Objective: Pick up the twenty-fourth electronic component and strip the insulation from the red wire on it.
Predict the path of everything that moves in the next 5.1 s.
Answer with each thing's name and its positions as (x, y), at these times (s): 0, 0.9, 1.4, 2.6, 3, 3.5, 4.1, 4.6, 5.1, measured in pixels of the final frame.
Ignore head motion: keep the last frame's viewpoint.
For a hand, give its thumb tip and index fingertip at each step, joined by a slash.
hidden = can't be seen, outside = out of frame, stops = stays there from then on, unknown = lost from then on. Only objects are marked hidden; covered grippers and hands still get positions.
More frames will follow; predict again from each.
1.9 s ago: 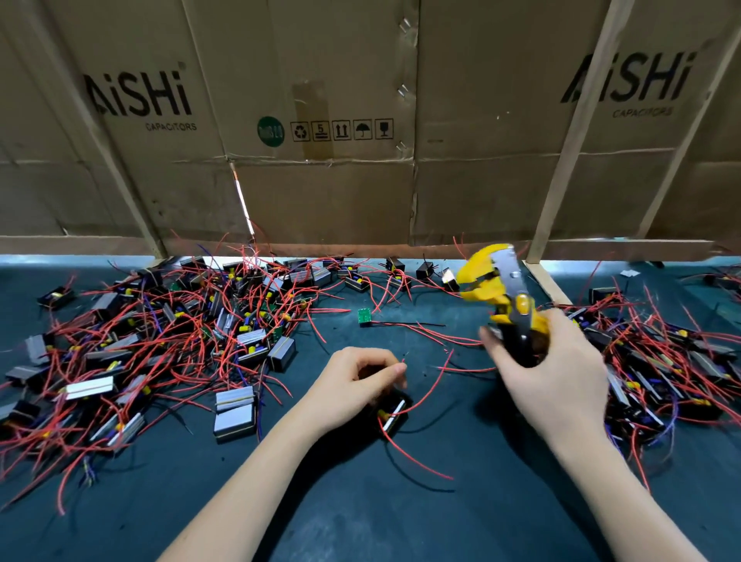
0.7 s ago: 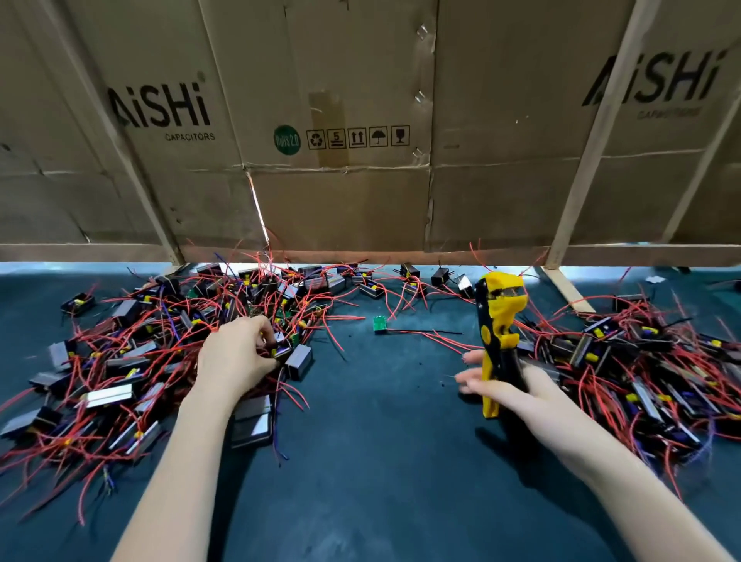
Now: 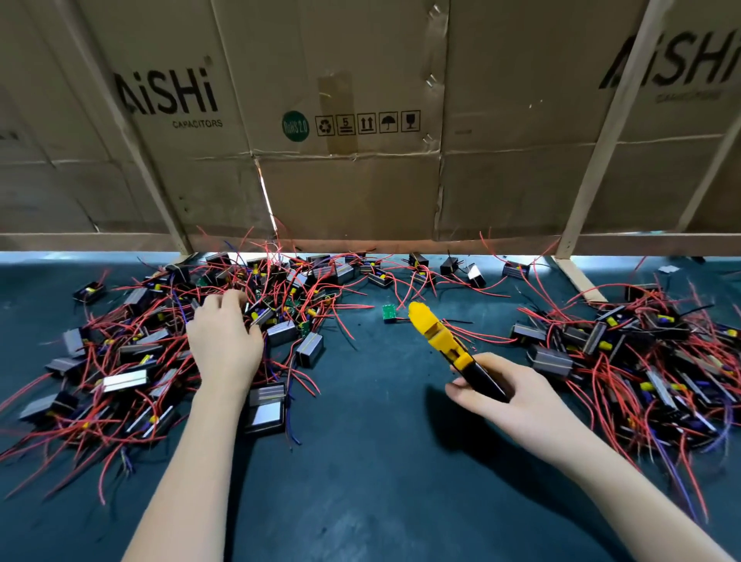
yellow and black wire stripper: (452, 348) (462, 333) (465, 333) (471, 324) (533, 298) (543, 295) (484, 337) (469, 345) (457, 347)
black and silver component with red wires: hidden hidden (266, 281) (259, 229) (408, 387) (418, 393) (394, 381) stops
left hand: (248, 325)/(239, 303) (308, 318)/(298, 317) (267, 311)/(276, 292) (263, 244)/(248, 236) (405, 406)/(391, 378) (421, 391)/(431, 374) (403, 359)/(397, 361) (405, 361)/(403, 367) (406, 359)/(403, 366)
right hand: (445, 392)/(457, 388) (462, 386)/(454, 377) (462, 381)/(455, 378) (460, 372)/(466, 376) (500, 333)/(513, 343) (520, 331)/(522, 341) (485, 367)/(526, 349) (486, 381)/(529, 356) (472, 377)/(514, 359)

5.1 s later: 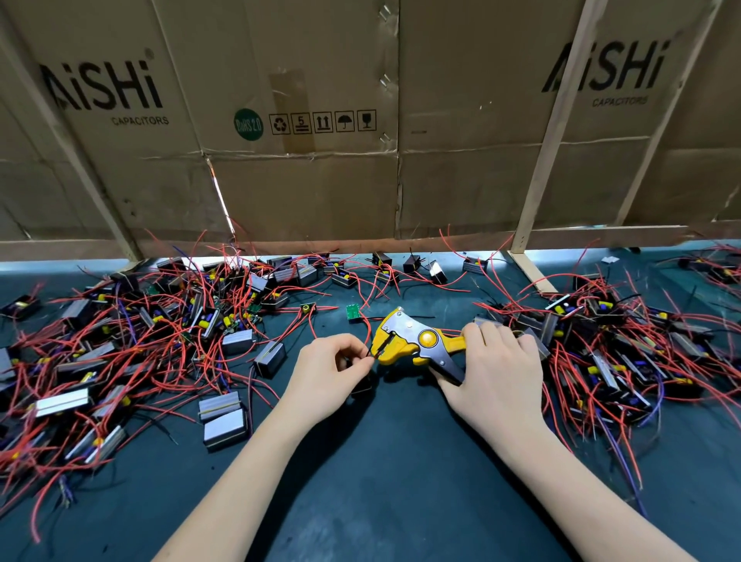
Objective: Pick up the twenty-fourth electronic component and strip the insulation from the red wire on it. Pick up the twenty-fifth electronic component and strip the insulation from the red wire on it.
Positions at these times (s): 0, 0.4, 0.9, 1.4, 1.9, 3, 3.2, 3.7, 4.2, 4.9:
yellow and black wire stripper: (420, 343) (421, 343) (431, 342) (441, 333) (428, 338) (469, 311) (488, 307) (549, 281) (497, 287) (500, 291)
black and silver component with red wires: (361, 381) (365, 381) (372, 386) (373, 385) (373, 385) (371, 385) (374, 382) (620, 284) hidden hidden
left hand: (370, 358)/(367, 366) (371, 360)/(368, 367) (380, 363)/(377, 371) (382, 362)/(383, 371) (382, 359)/(384, 373) (386, 369)/(386, 378) (383, 361)/(381, 367) (482, 301)/(482, 251) (274, 272)/(281, 268) (280, 273)/(278, 268)
right hand: (435, 372)/(474, 352) (437, 371)/(478, 358) (448, 373)/(486, 372) (451, 353)/(492, 337) (442, 356)/(478, 339) (478, 339)/(514, 336) (488, 327)/(529, 319) (527, 307)/(554, 295) (477, 317)/(491, 328) (479, 316)/(493, 327)

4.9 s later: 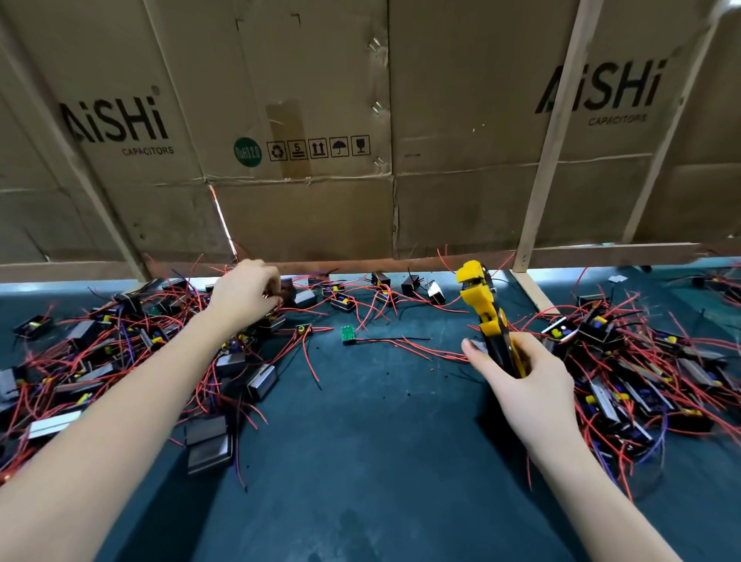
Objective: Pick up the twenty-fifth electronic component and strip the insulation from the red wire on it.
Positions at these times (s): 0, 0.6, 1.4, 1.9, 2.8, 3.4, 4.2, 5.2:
yellow and black wire stripper: (489, 316) (475, 321) (466, 329) (463, 329) (446, 358) (422, 364) (440, 350) (425, 362)
black and silver component with red wires: (281, 294) (335, 379) (333, 403) (333, 403) (341, 400) (340, 397) (340, 399) (346, 401)
left hand: (276, 294)/(274, 290) (349, 374)/(331, 357) (421, 524)/(384, 537) (244, 329)/(196, 290) (367, 383)/(363, 390) (370, 388)/(367, 398) (378, 401)/(385, 393) (377, 393)/(371, 419)
right hand: (467, 342)/(483, 353) (457, 352)/(475, 351) (451, 362)/(467, 358) (449, 363)/(467, 358) (461, 384)/(497, 366) (436, 391)/(471, 370) (444, 372)/(484, 355) (442, 399)/(473, 391)

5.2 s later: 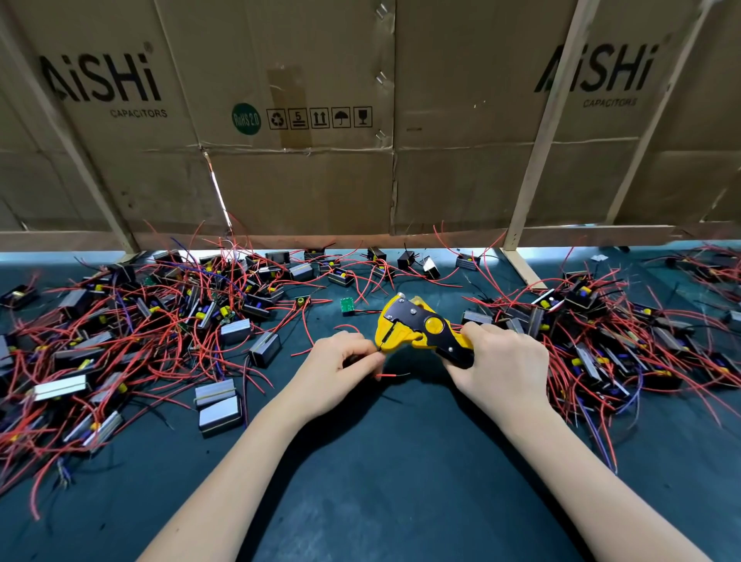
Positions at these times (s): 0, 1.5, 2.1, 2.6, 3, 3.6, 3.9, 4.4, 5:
yellow and black wire stripper: (425, 330) (427, 320) (423, 320) (443, 301) (465, 298) (472, 294) stops
black and silver component with red wires: (351, 365) (502, 308) stops
silver-faced component with wires: hidden hidden (240, 262) (237, 259) (175, 290) stops
black and silver component with purple and red wires: hidden hidden hidden hidden (239, 267) (344, 248) (316, 262) (374, 400) (363, 393)
left hand: (381, 358)/(375, 381) (259, 258)/(272, 253) (243, 280)/(234, 284) (249, 293)/(218, 251) (249, 261)/(238, 277) (345, 257)/(339, 245) (311, 266)/(312, 259) (364, 401)/(370, 399) (346, 322)/(328, 349)
right hand: (440, 364)/(471, 356) (419, 358)/(435, 351) (414, 354)/(426, 354) (433, 340)/(431, 346) (449, 323)/(438, 334) (453, 323)/(441, 330) stops

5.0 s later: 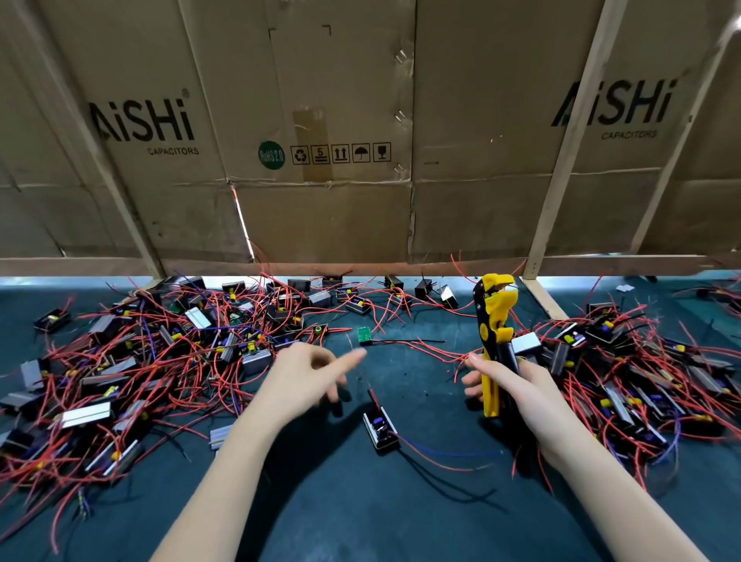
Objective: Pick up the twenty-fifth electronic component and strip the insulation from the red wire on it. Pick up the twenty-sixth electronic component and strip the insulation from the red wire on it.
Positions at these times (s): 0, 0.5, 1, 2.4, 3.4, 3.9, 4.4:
black and silver component with purple and red wires: (380, 429) (269, 335) hidden hidden hidden hidden hidden
black and silver component with red wires: hidden hidden (319, 287) (315, 300) (310, 283) (350, 306) (391, 422)
left hand: (364, 354)/(345, 381) (277, 327)/(254, 312) (317, 281)/(318, 268) (315, 313)/(319, 295) (311, 291)/(312, 280) (360, 314)/(365, 313) (365, 390)/(373, 386)
right hand: (472, 359)/(465, 366) (472, 361)/(466, 366) (472, 361)/(465, 365) (467, 360)/(465, 367) (470, 359)/(465, 366) (471, 359)/(466, 364) (476, 359)/(477, 379)

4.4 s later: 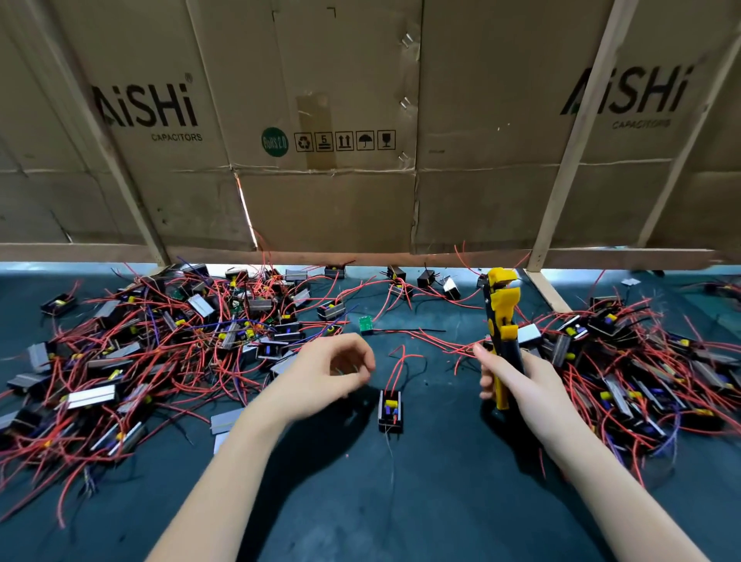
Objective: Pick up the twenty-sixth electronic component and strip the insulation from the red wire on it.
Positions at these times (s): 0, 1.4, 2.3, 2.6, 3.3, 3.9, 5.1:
yellow and black wire stripper: (502, 324) (446, 365) (439, 366) (446, 360) (453, 363) (446, 368) (491, 329)
black and silver component with red wires: (390, 410) (394, 405) (394, 406) (394, 407) (389, 406) (390, 404) (393, 344)
left hand: (364, 378)/(373, 374) (396, 389)/(398, 390) (388, 388)/(389, 394) (399, 392)/(395, 392) (405, 395)/(404, 393) (401, 387)/(397, 389) (409, 353)/(400, 336)
right hand: (476, 349)/(477, 369) (475, 397)/(500, 355) (461, 390)/(493, 377) (473, 400)/(505, 395) (473, 384)/(505, 353) (464, 392)/(498, 376) (498, 347)/(532, 325)

